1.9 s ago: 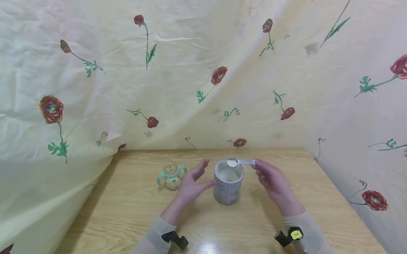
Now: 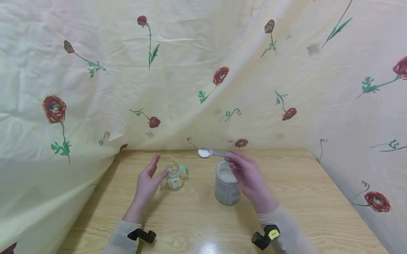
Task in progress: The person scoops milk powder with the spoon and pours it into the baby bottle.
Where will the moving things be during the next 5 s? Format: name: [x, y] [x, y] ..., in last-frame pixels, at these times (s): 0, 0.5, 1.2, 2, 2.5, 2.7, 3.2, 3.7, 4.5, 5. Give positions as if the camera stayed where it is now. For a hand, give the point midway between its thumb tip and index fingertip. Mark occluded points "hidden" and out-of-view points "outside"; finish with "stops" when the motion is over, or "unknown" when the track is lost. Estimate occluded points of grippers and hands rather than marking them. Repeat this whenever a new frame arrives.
metal measuring spoon: [214, 153] [185, 152] [177, 159] [176, 167] stops
left hand: [170, 163] [174, 168] [178, 170] stops
right hand: [236, 155] [208, 155] [196, 160] [190, 166] [186, 170] [186, 171] [187, 170] [188, 170] [189, 169] [191, 166]

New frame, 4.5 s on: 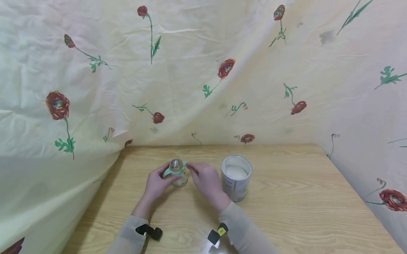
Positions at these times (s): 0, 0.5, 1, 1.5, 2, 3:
metal measuring spoon: [182, 164] [182, 164] [182, 165] [184, 161] [216, 155] [239, 173]
right hand: [194, 166] [196, 163] [195, 165] [199, 162] [238, 158] [246, 169]

